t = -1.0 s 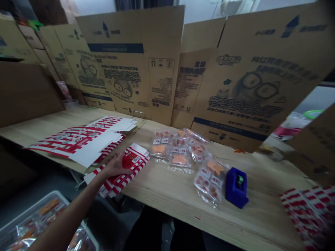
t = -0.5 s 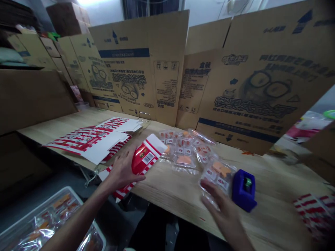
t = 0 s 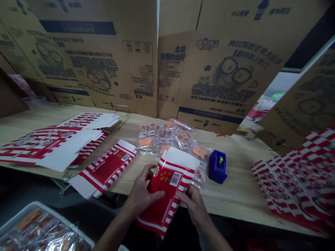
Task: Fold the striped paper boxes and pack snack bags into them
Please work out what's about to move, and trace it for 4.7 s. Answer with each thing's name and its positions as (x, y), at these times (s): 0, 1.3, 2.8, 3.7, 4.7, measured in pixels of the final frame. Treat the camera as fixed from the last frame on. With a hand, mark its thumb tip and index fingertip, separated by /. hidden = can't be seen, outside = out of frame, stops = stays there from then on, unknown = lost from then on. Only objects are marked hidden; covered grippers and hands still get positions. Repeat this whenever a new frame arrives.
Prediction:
red and white striped paper box: (166, 192) (164, 223) (161, 231) (163, 224) (152, 217)
left hand: (165, 192)/(160, 169) (157, 190)/(155, 178) (154, 190)/(154, 195) (158, 194)/(158, 194) (166, 178)/(164, 179)
right hand: (176, 192)/(174, 182) (182, 192)/(180, 181) (177, 193)/(175, 195) (222, 169)/(223, 172) (223, 182)/(223, 188)

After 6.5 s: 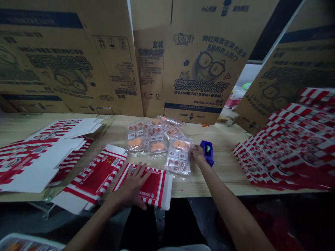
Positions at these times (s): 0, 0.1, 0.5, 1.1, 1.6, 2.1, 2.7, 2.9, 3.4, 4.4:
red and white striped paper box: (144, 185) (146, 184) (148, 188) (149, 183) (150, 184) (153, 184) (173, 229) (176, 249) outside (171, 217)
clear snack bag: (178, 155) (179, 157) (181, 154) (196, 191) (188, 184) hidden hidden hidden hidden hidden
left hand: (144, 207)/(150, 171) (144, 207)/(152, 170) (145, 213)/(155, 173) (156, 195)/(157, 168) (155, 205)/(158, 171) (162, 198)/(157, 168) (163, 204)/(155, 181) (166, 223)/(161, 197) (160, 209)/(156, 216) (163, 187)/(165, 186)
right hand: (189, 147)/(191, 147) (189, 148)/(190, 148) (187, 144)/(188, 138) (188, 174)/(179, 169) (202, 173)/(201, 166) (176, 190)/(181, 178) (189, 200)/(188, 185) (187, 209)/(186, 196) (185, 204)/(189, 208) (180, 188)/(181, 187)

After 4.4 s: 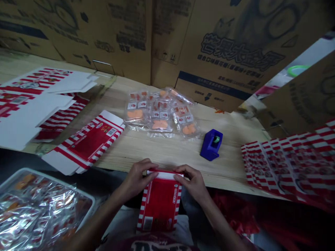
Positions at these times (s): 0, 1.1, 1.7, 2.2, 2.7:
red and white striped paper box: (160, 202) (158, 191) (159, 185) (156, 184) (159, 189)
left hand: (157, 172)/(160, 170) (154, 168)/(158, 168) (155, 163)/(153, 163) (153, 162)/(150, 161) (158, 163)/(156, 164)
right hand: (175, 175)/(176, 174) (173, 171)/(170, 171) unknown

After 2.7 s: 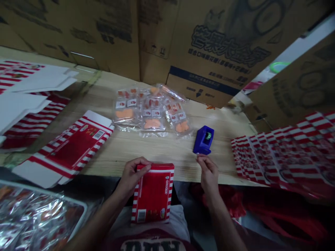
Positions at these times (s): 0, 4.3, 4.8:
left hand: (151, 166)/(149, 167) (97, 148)/(75, 129) (93, 154)/(74, 131)

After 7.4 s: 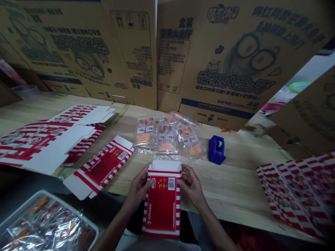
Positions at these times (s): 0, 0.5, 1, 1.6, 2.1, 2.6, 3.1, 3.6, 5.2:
red and white striped paper box: (163, 200) (164, 203) (165, 206) (166, 205) (167, 204) (166, 205) (167, 206) (166, 203) hidden
left hand: (153, 179)/(152, 164) (156, 170)/(155, 168) (158, 174)/(158, 175) (158, 172)/(158, 176) (159, 180)/(160, 175) (159, 180)/(160, 175) (161, 180)/(162, 175) (158, 178)/(159, 174) unknown
right hand: (178, 180)/(181, 167) (180, 174)/(181, 166) (181, 176)/(179, 178) (180, 175)/(181, 178) (180, 178)/(181, 179) (175, 175)/(182, 178) (171, 175)/(179, 178) (180, 175)/(182, 177) (223, 153)/(221, 154)

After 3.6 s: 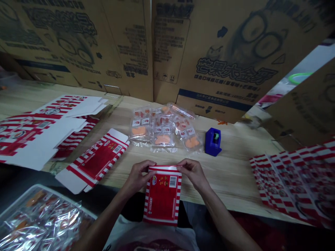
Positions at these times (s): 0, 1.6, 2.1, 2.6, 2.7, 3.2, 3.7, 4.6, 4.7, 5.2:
red and white striped paper box: (163, 194) hidden (156, 169) (149, 191) (145, 194) (144, 200) (146, 198) (160, 182) (163, 182) (167, 187)
right hand: (177, 167)/(179, 169) (219, 145)/(218, 146) (220, 145)/(217, 148) (217, 155)/(216, 158) (214, 157)/(214, 159) (165, 175)/(174, 174) (170, 171)/(173, 172) (186, 188)/(181, 167) (191, 192)/(182, 168) (177, 190)/(182, 188)

